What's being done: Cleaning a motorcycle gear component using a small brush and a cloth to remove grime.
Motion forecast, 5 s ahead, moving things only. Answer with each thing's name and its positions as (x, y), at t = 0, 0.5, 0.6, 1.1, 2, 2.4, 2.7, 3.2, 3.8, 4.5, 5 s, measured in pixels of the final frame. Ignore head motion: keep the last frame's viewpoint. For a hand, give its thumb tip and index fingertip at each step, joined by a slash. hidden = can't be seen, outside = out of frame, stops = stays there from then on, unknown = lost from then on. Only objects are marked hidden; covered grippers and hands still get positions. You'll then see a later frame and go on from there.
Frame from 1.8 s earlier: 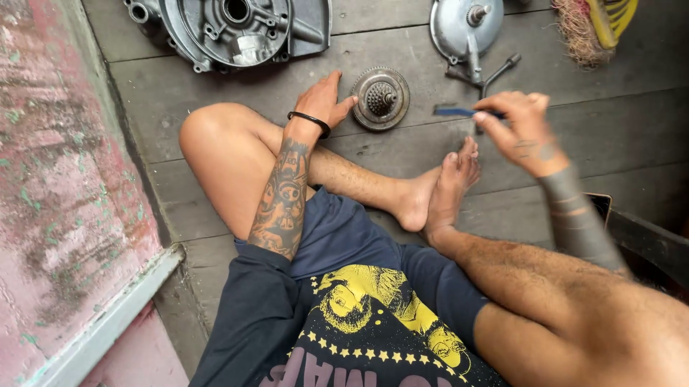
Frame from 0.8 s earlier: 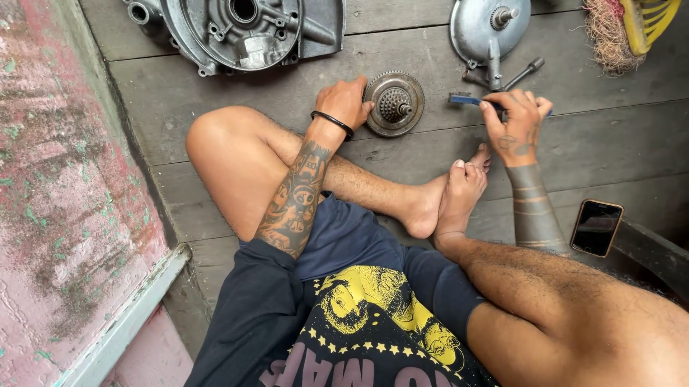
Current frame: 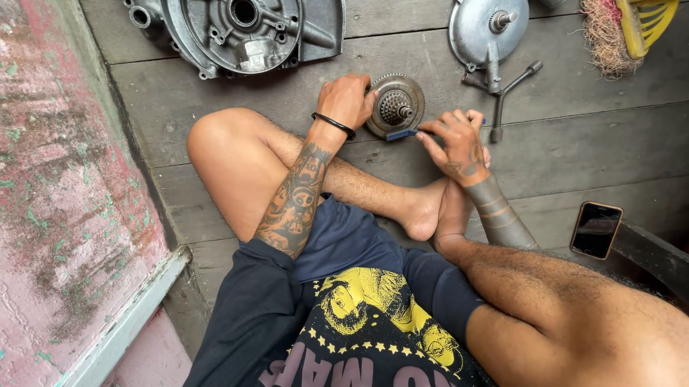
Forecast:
small blue brush: (428, 129) (427, 127) (442, 118) (438, 119) (437, 118) (431, 129) (450, 125) (441, 135) (443, 134) (441, 132) (429, 134)
left hand: (373, 94)/(367, 89) (369, 94)/(369, 80) (371, 97)/(370, 81) (370, 99)/(367, 78) (370, 96)/(373, 73) (369, 95)/(374, 75) (368, 95)/(361, 86) (363, 99)/(357, 93) (359, 102)/(356, 95) (371, 111)/(354, 108) (370, 105)/(355, 89)
right hand: (423, 131)/(425, 128) (420, 128)/(424, 125) (440, 115)/(441, 115) (428, 123)/(432, 117) (426, 123)/(428, 118) (420, 131)/(423, 125) (433, 129)/(439, 122) (428, 133)/(432, 128) (428, 133)/(433, 129) (426, 133)/(431, 129) (417, 134)/(421, 130)

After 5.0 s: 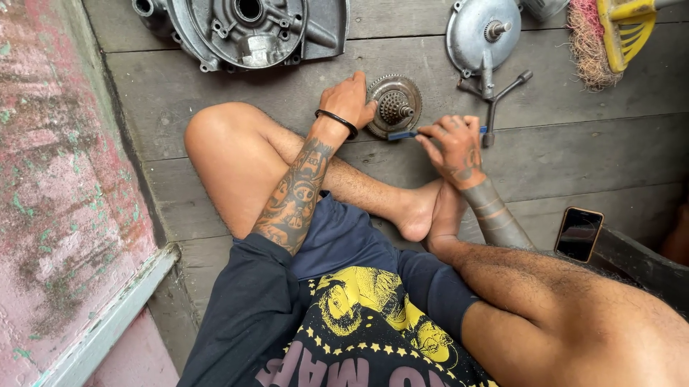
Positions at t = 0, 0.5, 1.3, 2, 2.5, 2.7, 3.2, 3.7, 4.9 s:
metal gear cluster with shaft: (393, 105) (390, 104) (391, 102) (389, 106) (393, 110) (391, 110) (391, 77) (391, 82) (388, 82)
small blue brush: (432, 132) (435, 125) (456, 115) (486, 115) (494, 117) (496, 118) (503, 121) (499, 116) (434, 96)
left hand: (373, 103)/(358, 88) (368, 104)/(359, 84) (368, 103)/(361, 82) (375, 100)/(365, 85) (390, 99)/(373, 91) (389, 100)/(372, 93) (384, 77)/(376, 64) (389, 98)/(392, 85) (391, 114)/(364, 111)
right hand: (420, 132)/(424, 128) (436, 123)/(436, 116) (445, 113)/(453, 104) (488, 115)/(489, 112) (495, 117)/(497, 115) (498, 118)/(499, 115) (505, 120)/(506, 118) (501, 116)/(501, 113) (442, 93)/(433, 99)

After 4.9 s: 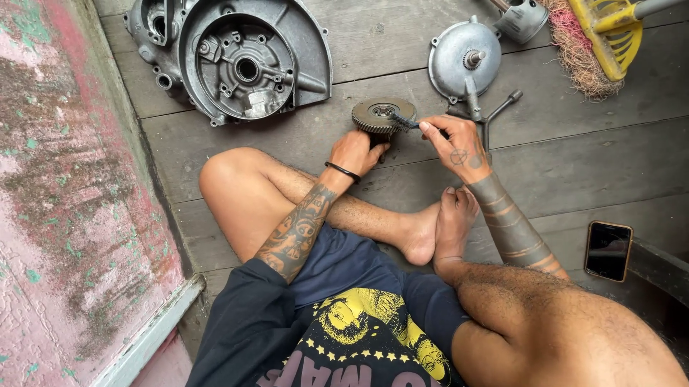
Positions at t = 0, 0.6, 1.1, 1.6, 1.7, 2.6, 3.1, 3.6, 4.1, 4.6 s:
metal gear cluster with shaft: (383, 118) (396, 105) (395, 102) (397, 102) (397, 103) (397, 101) (396, 101) (391, 105) (402, 114) (399, 117)
small blue brush: (419, 126) (448, 121) (431, 130) (438, 121) (436, 117) (418, 91) (434, 108) (458, 134) (449, 150) (461, 156)
left hand: (388, 145)/(366, 146) (378, 129)/(374, 111) (376, 127)/(377, 104) (376, 126)/(376, 106) (377, 126)/(377, 106) (376, 122)/(376, 105) (375, 124)/(375, 105) (386, 133)/(374, 115) (358, 117)/(355, 68) (377, 115)/(387, 100)
right hand: (425, 122)/(419, 128) (450, 125)/(445, 120) (436, 131)/(431, 125) (438, 124)/(439, 119) (434, 121)/(436, 114) (418, 91)/(418, 87) (431, 115)/(435, 108) (455, 143)/(460, 133) (447, 158)/(449, 150) (461, 162)/(465, 153)

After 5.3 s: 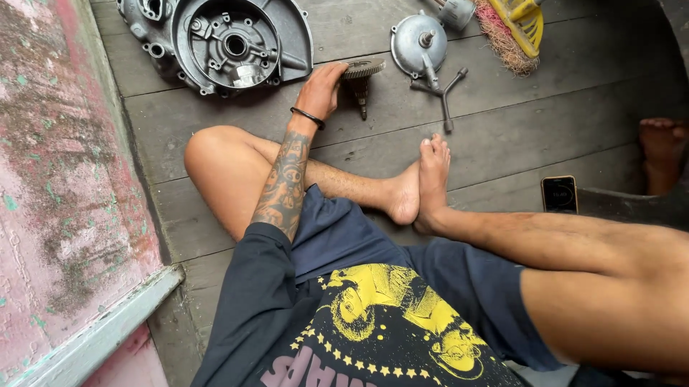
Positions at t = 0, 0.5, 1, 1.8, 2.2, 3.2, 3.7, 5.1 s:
metal gear cluster with shaft: (362, 78) (364, 103) (361, 78) (356, 29) stops
small blue brush: (439, 100) (451, 71) (408, 86) (360, 79) (355, 68) (351, 76) (351, 64) (353, 65)
left hand: (334, 86)/(345, 65) (336, 106)/(357, 82) (354, 83)/(364, 67) (356, 29)/(359, 23) (356, 27)/(357, 26) (354, 29)/(358, 30) (354, 31)/(356, 35) (353, 32)/(356, 26)
right hand: (481, 126)/(488, 112) (468, 75)/(468, 60) (410, 90)/(414, 87) (356, 88)/(364, 74) (352, 88)/(355, 64) (349, 97)/(353, 73) (348, 84)/(353, 62) (350, 82)/(356, 61)

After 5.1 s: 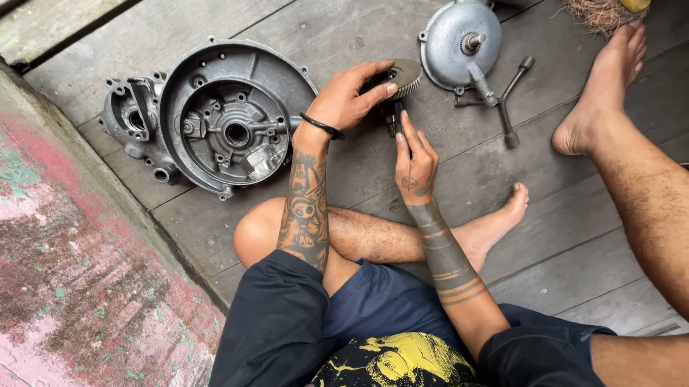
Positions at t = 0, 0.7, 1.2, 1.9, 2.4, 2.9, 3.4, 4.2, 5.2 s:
small blue brush: (399, 117) (398, 119) (397, 120) (399, 118) (402, 128) (397, 128) (394, 129) (388, 137) (545, 156)
left hand: (392, 90)/(389, 67) (393, 91)/(391, 69) (394, 90)/(391, 70) (395, 92)/(392, 73) (396, 91)/(393, 71) (397, 88)/(394, 75) (398, 102)/(398, 75) (408, 106)/(397, 85) (392, 102)/(396, 78)
right hand: (400, 139)/(403, 114) (397, 140)/(401, 116) (397, 142)/(400, 117) (397, 139)/(402, 115) (404, 147)/(407, 123) (397, 153)/(399, 130) (396, 152)/(398, 128) (390, 157)/(393, 133) (540, 172)/(556, 139)

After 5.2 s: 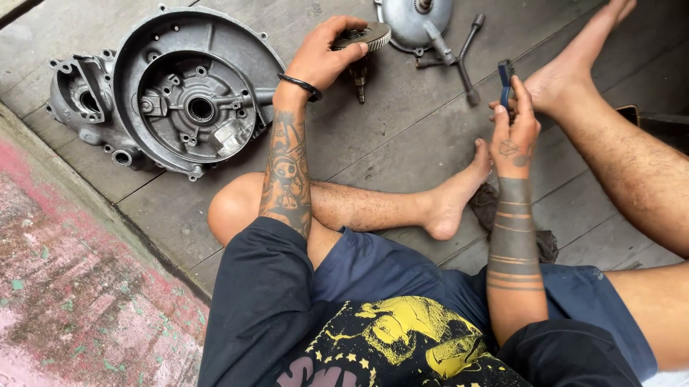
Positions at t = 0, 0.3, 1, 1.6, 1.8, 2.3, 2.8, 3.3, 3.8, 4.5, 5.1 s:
metal gear cluster with shaft: (361, 48) (376, 62) (408, 117) (377, 104) (376, 91) (382, 92) (382, 92) (385, 98) (387, 103) stops
small blue brush: (506, 94) (532, 119) stops
dark brown cloth: (506, 224) (506, 224) (571, 224) (608, 234) (560, 188) (510, 166) (509, 138) (424, 102) (483, 148) outside (579, 260)
left hand: (360, 49)/(362, 27) (381, 64)/(375, 38) (401, 97)/(384, 92) (361, 83)/(340, 83) (358, 72)/(337, 83) (359, 81)/(343, 90) (372, 122)/(346, 63) (377, 101)/(351, 58) (377, 109)/(358, 85) (535, 255)/(603, 250) (457, 216)/(468, 201)
right hand: (502, 113)/(514, 78) (519, 160)/(540, 128) (585, 206)/(588, 192) (608, 165)/(603, 149) (583, 133)/(579, 109) (522, 116)/(519, 105) (518, 86)/(518, 62) (414, 92)/(398, 75) (493, 117)/(510, 85) (564, 232)/(621, 195) (617, 183)/(624, 178)

